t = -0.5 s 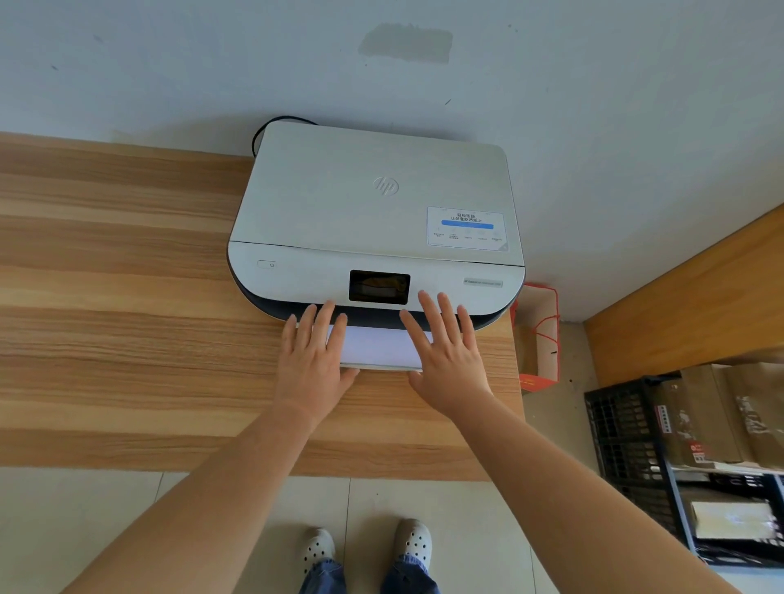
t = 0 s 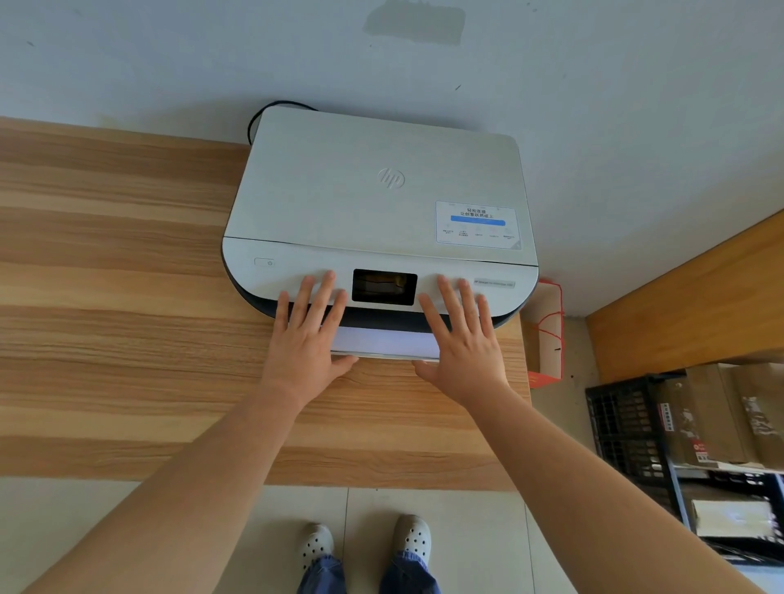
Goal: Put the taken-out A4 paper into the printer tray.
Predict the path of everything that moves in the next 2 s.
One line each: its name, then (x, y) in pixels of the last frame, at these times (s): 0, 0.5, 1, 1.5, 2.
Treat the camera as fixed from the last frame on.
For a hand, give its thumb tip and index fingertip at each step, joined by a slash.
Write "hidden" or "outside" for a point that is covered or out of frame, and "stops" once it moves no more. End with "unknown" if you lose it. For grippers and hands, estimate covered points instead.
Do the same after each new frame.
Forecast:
left hand: (350, 360)/(338, 292) (342, 345)/(337, 294) (349, 331)/(342, 284) (340, 329)/(343, 283) (353, 344)/(344, 287)
right hand: (419, 363)/(428, 294) (423, 348)/(428, 294) (429, 336)/(428, 294) (434, 335)/(426, 283) (423, 346)/(426, 286)

